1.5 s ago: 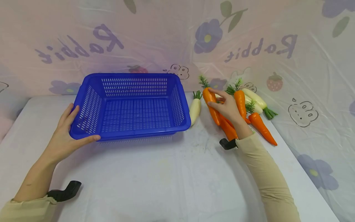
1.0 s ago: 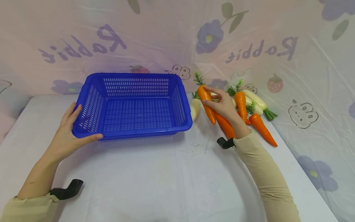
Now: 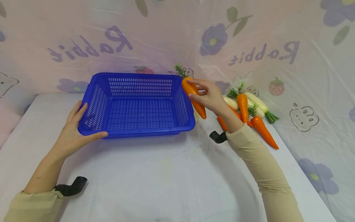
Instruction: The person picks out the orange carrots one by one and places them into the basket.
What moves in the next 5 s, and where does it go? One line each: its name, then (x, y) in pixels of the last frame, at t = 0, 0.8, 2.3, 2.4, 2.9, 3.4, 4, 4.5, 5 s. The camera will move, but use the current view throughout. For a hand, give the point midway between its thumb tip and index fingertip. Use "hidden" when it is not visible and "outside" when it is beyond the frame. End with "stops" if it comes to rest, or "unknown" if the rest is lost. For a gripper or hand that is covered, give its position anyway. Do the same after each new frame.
orange carrot with green top: (194, 97) (169, 89) (135, 92) (133, 94) (129, 102) (123, 104) (117, 108) (110, 112) (111, 112)
right hand: (190, 87) (162, 78) (127, 84) (125, 87) (120, 95) (115, 99) (111, 103) (109, 105) (110, 96)

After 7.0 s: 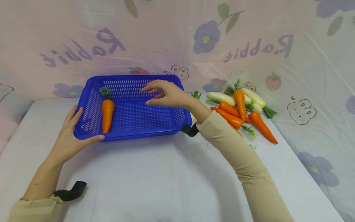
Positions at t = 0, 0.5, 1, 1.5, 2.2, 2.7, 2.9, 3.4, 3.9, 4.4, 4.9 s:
right hand: (145, 97) (159, 98) (175, 95) (189, 91) (210, 87) (220, 86) (223, 88) (230, 91) (233, 94) (237, 97) (237, 98)

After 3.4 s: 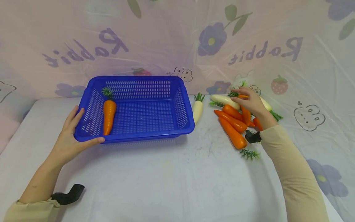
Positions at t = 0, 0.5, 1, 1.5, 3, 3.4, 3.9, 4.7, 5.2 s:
orange carrot with green top: (245, 109) (245, 108) (245, 109) (244, 109) (238, 101) (231, 99) (223, 96) (204, 90) (191, 87)
right hand: (235, 94) (238, 97) (241, 100) (242, 101) (237, 90) (229, 89) (221, 85) (201, 78) (186, 75)

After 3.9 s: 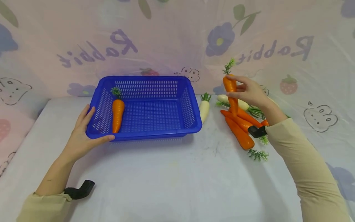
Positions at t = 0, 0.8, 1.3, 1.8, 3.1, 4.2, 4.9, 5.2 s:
orange carrot with green top: (232, 94) (213, 88) (199, 85) (183, 82) (150, 100) (142, 113) (137, 116) (132, 116)
right hand: (228, 85) (209, 77) (194, 75) (175, 72) (142, 91) (134, 107) (136, 108) (132, 108)

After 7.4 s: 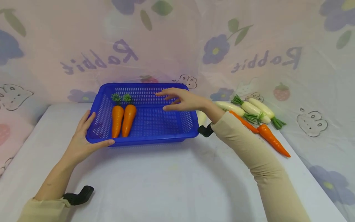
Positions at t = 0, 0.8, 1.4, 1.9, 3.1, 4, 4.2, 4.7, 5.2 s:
orange carrot with green top: (244, 122) (244, 122) (244, 122) (244, 122) (244, 122) (240, 123) (239, 120) (235, 114) (230, 110)
right hand: (161, 102) (195, 102) (209, 105) (220, 105) (232, 117) (233, 117) (233, 114) (231, 106) (226, 101)

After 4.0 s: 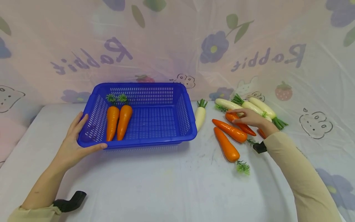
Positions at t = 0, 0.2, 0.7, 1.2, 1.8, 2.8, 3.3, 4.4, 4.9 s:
orange carrot with green top: (240, 123) (239, 121) (234, 115) (229, 110) (217, 108) (190, 94) (172, 90) (147, 94) (146, 100)
right hand: (232, 118) (232, 114) (230, 106) (225, 101) (213, 98) (185, 82) (165, 78) (141, 83) (139, 90)

